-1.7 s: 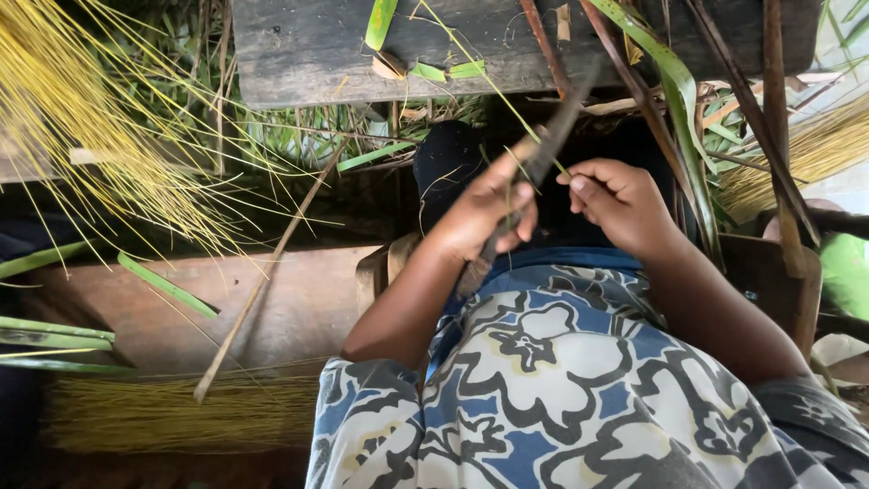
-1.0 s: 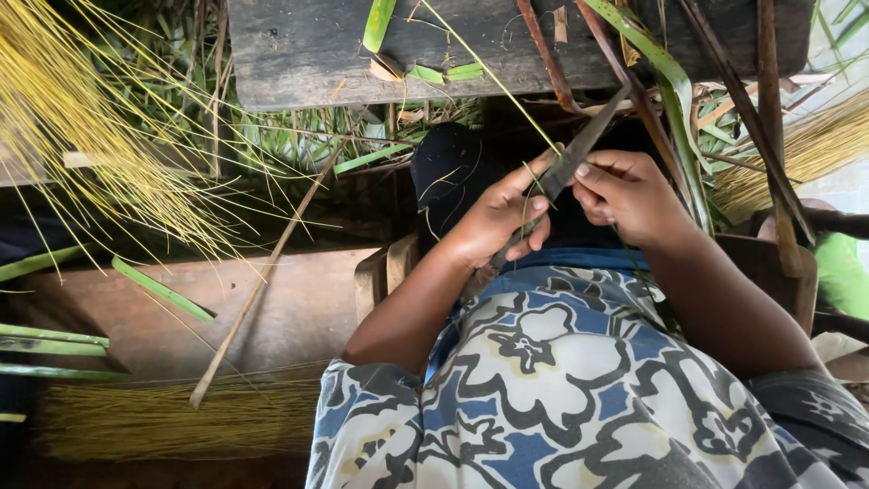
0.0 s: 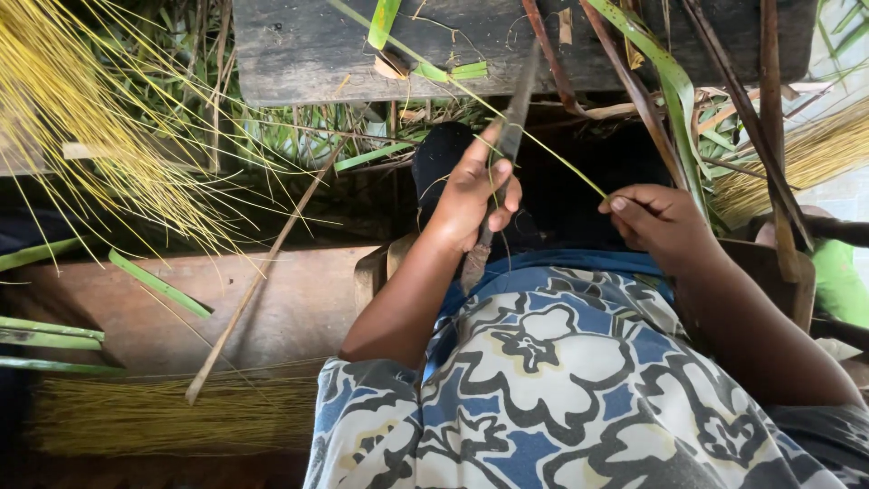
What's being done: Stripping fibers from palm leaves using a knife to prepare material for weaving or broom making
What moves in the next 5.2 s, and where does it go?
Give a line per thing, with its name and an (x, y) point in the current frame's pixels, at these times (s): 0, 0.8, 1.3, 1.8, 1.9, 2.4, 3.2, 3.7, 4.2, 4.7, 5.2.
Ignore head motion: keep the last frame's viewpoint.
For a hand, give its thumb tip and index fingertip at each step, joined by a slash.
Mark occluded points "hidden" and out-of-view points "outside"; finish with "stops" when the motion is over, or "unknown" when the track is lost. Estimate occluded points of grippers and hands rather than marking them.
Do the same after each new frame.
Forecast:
knife with wrapped handle: (504, 160) (562, 204) (558, 196) (475, 157) (471, 153) (496, 162) (556, 199) (558, 205) (544, 183) (511, 163) (503, 175)
thin yellow-green palm leaf rib: (468, 92) (456, 66) (449, 40) (445, 86) (541, 75) (383, 51) (487, 58) (505, 65) (502, 73) (487, 93) (533, 72)
left hand: (506, 160)/(502, 116) (551, 227)/(573, 167) (553, 212)/(565, 160) (478, 151)/(472, 109) (473, 151)/(461, 113) (500, 161)/(496, 120) (550, 212)/(564, 165) (549, 222)/(570, 173) (539, 198)/(549, 152) (507, 174)/(514, 131) (505, 176)/(508, 131)
right hand: (617, 200)/(608, 207) (586, 181)/(575, 193) (586, 180)/(579, 185) (606, 191)/(599, 187) (625, 174)/(612, 179) (590, 198)/(580, 184) (577, 173)/(574, 204) (587, 181)/(582, 208) (582, 190)/(568, 192) (596, 216)/(583, 218) (603, 202)/(594, 192)

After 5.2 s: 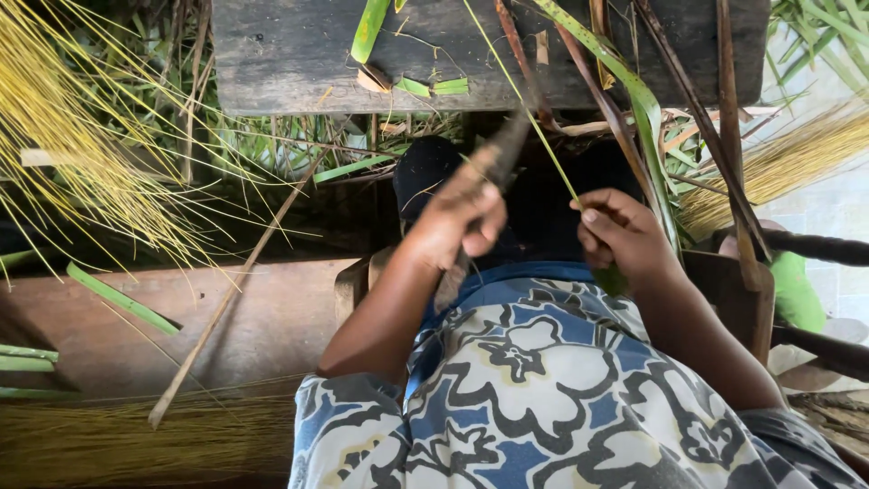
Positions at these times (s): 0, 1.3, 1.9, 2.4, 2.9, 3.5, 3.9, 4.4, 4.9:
knife with wrapped handle: (489, 187) (546, 220) (522, 202) (515, 192) (477, 180) (461, 200) (448, 218) (404, 178) (392, 180)
thin yellow-green palm leaf rib: (516, 90) (503, 99) (486, 113) (480, 114) (567, 90) outside outside outside outside
left hand: (491, 188)/(493, 145) (535, 233)/(551, 192) (516, 215)/(526, 171) (508, 205)/(517, 162) (487, 175)/(482, 144) (475, 187)/(483, 167) (457, 223)/(464, 206) (405, 170)/(420, 143) (394, 168)/(402, 149)
right hand: (584, 214)/(575, 204) (584, 229)/(572, 230) (596, 249)/(587, 253) (604, 252)/(596, 257) (632, 220)/(615, 223) (666, 141)/(653, 145) (672, 131)/(660, 134) (673, 117)/(664, 118) (663, 122)/(653, 121)

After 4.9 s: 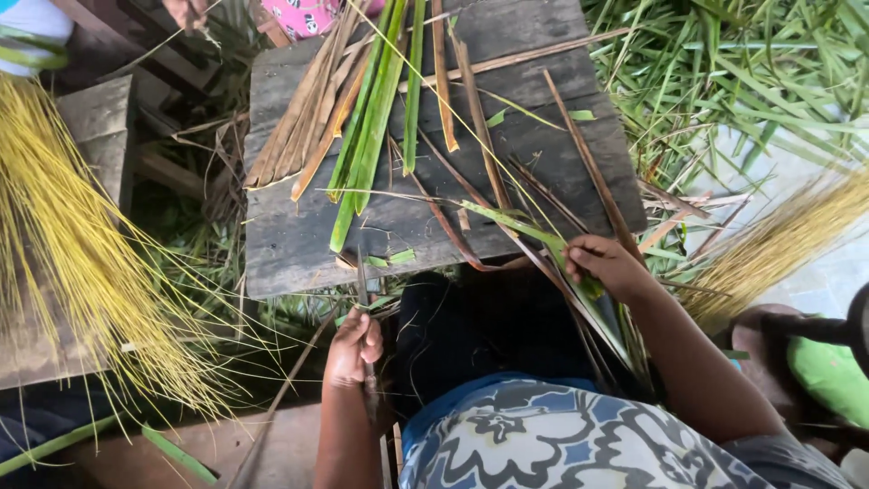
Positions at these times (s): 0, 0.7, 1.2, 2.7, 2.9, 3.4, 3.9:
knife with wrapped handle: (367, 326) (356, 340) (355, 332) (433, 305) (464, 313) (463, 304) (487, 314)
thin yellow-green palm leaf rib: (455, 115) (456, 145) (504, 119) (594, 183) (593, 207) (591, 268) (580, 277)
left hand: (366, 317)/(373, 301) (354, 319)/(356, 316) (355, 323)/(360, 304) (427, 299)/(444, 285) (463, 314)/(482, 302) (462, 302)/(466, 264) (477, 318)/(490, 269)
right hand: (570, 251)/(565, 250) (565, 254)/(560, 255) (576, 250)/(568, 250) (550, 239)/(551, 224) (530, 234)/(536, 227) (501, 269)/(494, 257) (519, 272)/(523, 269)

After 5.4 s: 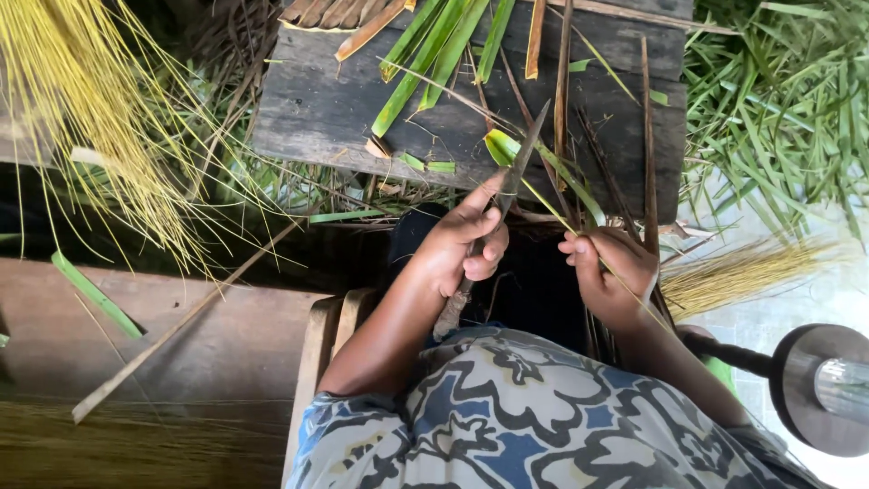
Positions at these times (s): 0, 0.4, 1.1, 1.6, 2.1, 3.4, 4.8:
knife with wrapped handle: (496, 215) (536, 251) (517, 240) (480, 219) (474, 210) (477, 220) (489, 241)
thin yellow-green palm leaf rib: (604, 264) (614, 283) (605, 304) (597, 290) (527, 249) (509, 236) (507, 216)
left hand: (497, 213)/(509, 172) (529, 262)/(552, 217) (513, 248)/(531, 210) (483, 211)/(490, 178) (480, 206)/(476, 179) (478, 223)/(481, 196) (489, 246)/(505, 215)
right hand: (581, 239)/(567, 236) (571, 228)/(571, 223) (550, 238)/(545, 227) (545, 238)/(542, 226) (531, 306)/(489, 299) (512, 244)/(506, 241) (523, 237)/(513, 241)

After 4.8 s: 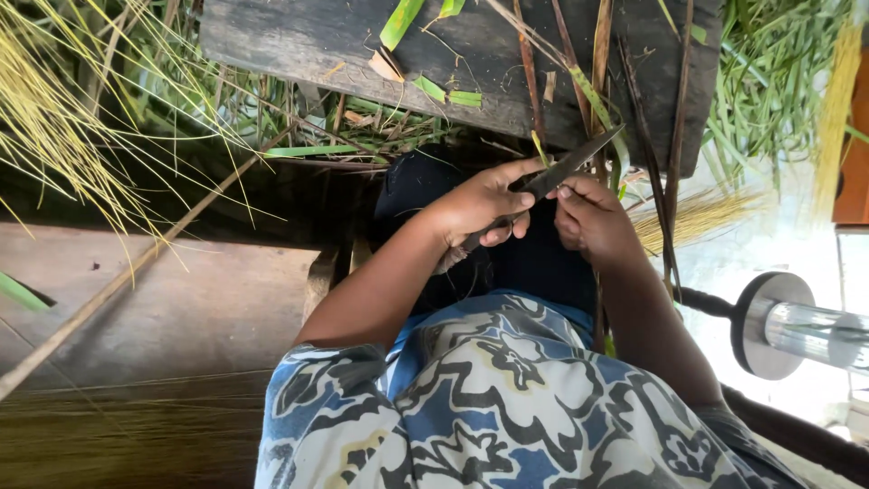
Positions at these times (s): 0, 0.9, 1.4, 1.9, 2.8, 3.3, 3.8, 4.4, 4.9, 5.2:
knife with wrapped handle: (527, 194) (489, 166) (570, 215) (572, 204) (539, 162) (581, 202) (547, 184) (585, 221) (527, 164) (518, 167)
thin yellow-green palm leaf rib: (546, 163) (557, 183) (587, 176) (602, 192) (602, 175) (585, 169) (573, 198) (587, 177) (584, 180) (580, 203)
left hand: (531, 201)/(546, 162) (500, 158)/(497, 124) (577, 221)/(577, 183) (580, 197)/(579, 168) (564, 152)/(547, 117) (587, 210)/(594, 167) (553, 196)/(550, 141) (590, 233)/(593, 183) (539, 170)/(534, 130) (526, 173)/(524, 137)
right hand: (564, 189)/(550, 194) (570, 202)/(557, 201) (596, 200)/(586, 203) (614, 208)/(603, 199) (614, 195)/(592, 200) (600, 196)/(603, 220) (590, 215)/(572, 219) (612, 206)/(595, 199) (605, 205)/(598, 193) (624, 199)/(601, 192)

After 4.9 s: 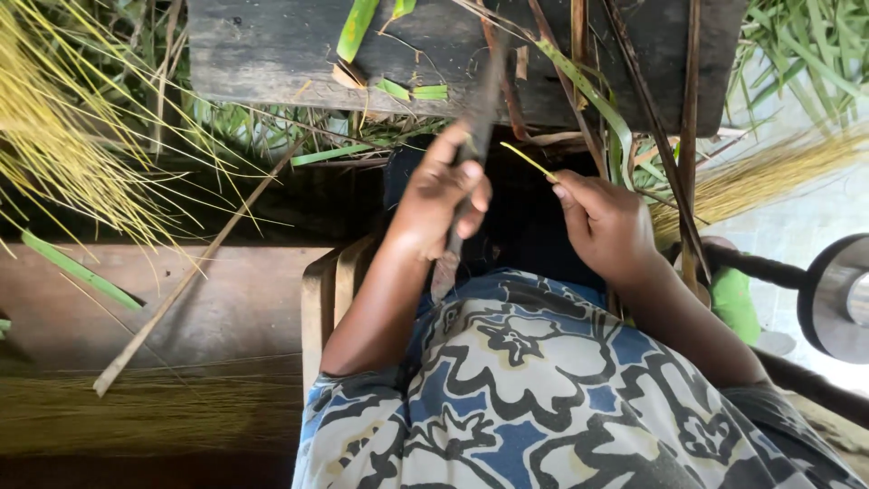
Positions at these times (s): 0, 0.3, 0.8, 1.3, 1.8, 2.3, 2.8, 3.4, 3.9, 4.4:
knife with wrapped handle: (470, 160) (468, 162) (508, 181) (546, 210) (523, 183) (487, 160) (493, 168) (555, 212) (515, 167) (522, 172)
thin yellow-green palm leaf rib: (539, 167) (529, 193) (617, 87) (546, 81) (505, 82) (481, 102) (583, 106) (492, 86) (485, 93) (487, 81)
left hand: (476, 166)/(477, 123) (473, 168)/(474, 131) (514, 193)/(514, 145) (537, 218)/(559, 173) (510, 198)/(530, 150) (477, 177)/(489, 124) (487, 179)/(495, 128) (546, 224)/(566, 182) (508, 178)/(520, 134) (513, 188)/(529, 139)
right hand: (562, 191)/(556, 179) (575, 184)/(549, 179) (582, 183)/(608, 143) (562, 200)/(562, 194) (575, 239)/(569, 232) (594, 262)/(584, 257) (630, 240)/(618, 237) (588, 209)/(581, 209) (592, 221)/(576, 220) (596, 229)/(583, 226)

